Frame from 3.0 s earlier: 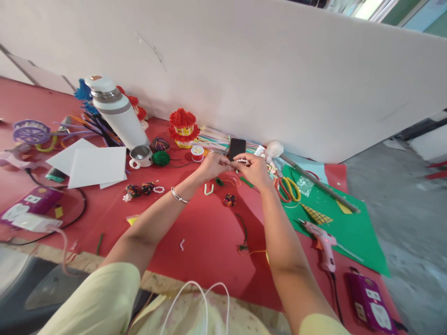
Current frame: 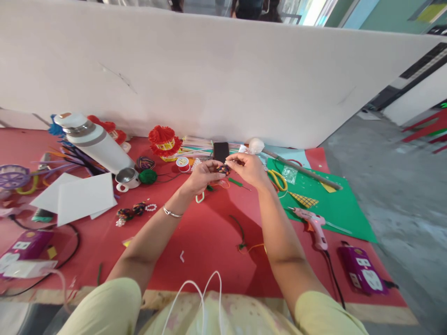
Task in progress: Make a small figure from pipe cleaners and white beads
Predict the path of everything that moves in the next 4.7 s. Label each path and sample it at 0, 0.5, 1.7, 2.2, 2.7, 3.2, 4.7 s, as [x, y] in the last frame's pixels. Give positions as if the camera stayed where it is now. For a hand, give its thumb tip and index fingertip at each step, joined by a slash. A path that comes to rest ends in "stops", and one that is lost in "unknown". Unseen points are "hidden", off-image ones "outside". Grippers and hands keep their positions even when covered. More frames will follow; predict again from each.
white bead loop: [233, 162] [229, 165] [228, 164] [227, 165] [228, 163] [228, 164] [223, 167]
left hand: [225, 176]/[223, 166] [227, 178]/[228, 172] [226, 177]/[226, 174] [227, 176]/[228, 171] [227, 177]/[229, 172] [225, 175]/[227, 170] [219, 168]/[222, 164]

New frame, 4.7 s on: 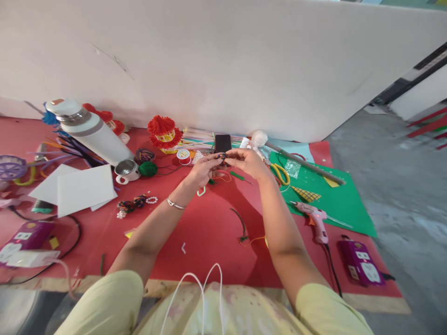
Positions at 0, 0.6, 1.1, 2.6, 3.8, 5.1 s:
white bead loop: [226, 160] [227, 171] [228, 172] [233, 165] [227, 164] [227, 163]
dark multicolored ball figure: [221, 159] [223, 172] [224, 172] [225, 160] stops
left hand: [222, 161]/[225, 156] [223, 170]/[224, 169] [221, 168]/[223, 165] [220, 163]/[221, 157] [222, 162]/[222, 157] [223, 166]/[223, 157]
right hand: [227, 160]/[224, 155] [227, 174]/[221, 167] [230, 171]/[226, 168] [232, 162]/[228, 158] [227, 161]/[225, 159] [230, 163]/[226, 167]

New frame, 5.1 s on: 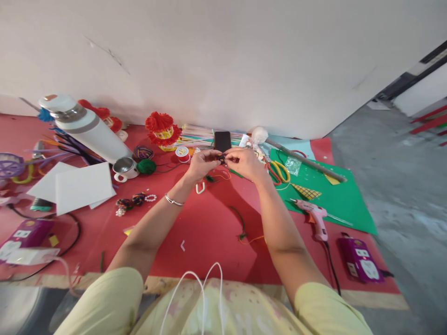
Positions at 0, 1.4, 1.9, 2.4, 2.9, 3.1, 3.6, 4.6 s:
white bead loop: [226, 161] [227, 160] [227, 161] [226, 162] [227, 163] [227, 163] [227, 164] [229, 170]
dark multicolored ball figure: [221, 158] [220, 154] [223, 159] [218, 155] [219, 157] [220, 156] [220, 156] [222, 171]
left hand: [222, 164]/[222, 155] [218, 155]/[215, 154] [224, 160]/[222, 152] [219, 156]/[216, 150] [218, 157]/[216, 152] [217, 155]/[214, 151] [218, 155]/[216, 152] [222, 167]/[225, 166]
right hand: [229, 160]/[225, 165] [228, 156]/[226, 155] [228, 157]/[227, 156] [226, 156]/[224, 158] [227, 157]/[225, 160] [228, 155]/[226, 158] [227, 158]/[225, 161] [229, 166]/[228, 170]

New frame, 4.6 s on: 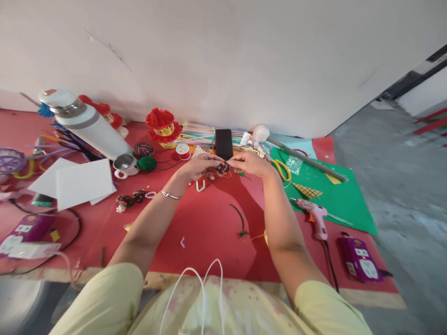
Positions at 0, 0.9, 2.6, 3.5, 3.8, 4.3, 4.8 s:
white bead loop: [230, 167] [232, 168] [236, 183] stops
dark multicolored ball figure: [223, 168] [224, 194] stops
bright yellow clay packet: [128, 228] [128, 228] [177, 226] [152, 232] stops
pale yellow clay packet: [266, 238] [266, 238] [266, 238] [266, 238] [269, 250] [281, 249] [294, 249]
left hand: [223, 165]/[225, 164] [228, 174]/[227, 174] [77, 52]/[112, 89] [258, 231]/[270, 217] [268, 256]/[279, 256] [176, 229]/[181, 231] [185, 183]/[184, 180]
right hand: [229, 164]/[228, 167] [233, 166]/[225, 162] [181, 231]/[169, 227] [316, 141]/[297, 145] [318, 146]/[312, 147] [271, 236]/[260, 235] [224, 196]/[222, 189]

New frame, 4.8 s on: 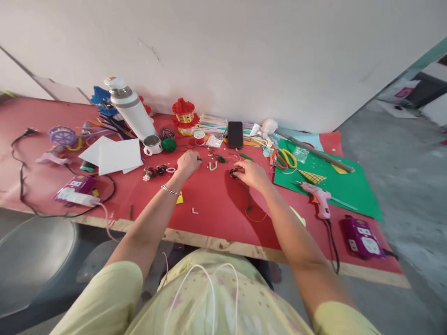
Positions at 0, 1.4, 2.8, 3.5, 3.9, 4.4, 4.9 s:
dark multicolored ball figure: [235, 173] [228, 169] [211, 161] [220, 163] stops
small green pipe cleaner piece: [199, 159] [223, 165] [209, 155] [215, 157] stops
left hand: [201, 161]/[200, 159] [224, 162]/[224, 163] [209, 156]/[208, 156] [217, 160]/[215, 158] stops
right hand: [234, 172]/[233, 167] [228, 173]/[230, 167] [219, 158]/[217, 158] [228, 157]/[229, 156] [230, 157]/[229, 156] [225, 159]/[222, 156] [227, 158]/[226, 158]

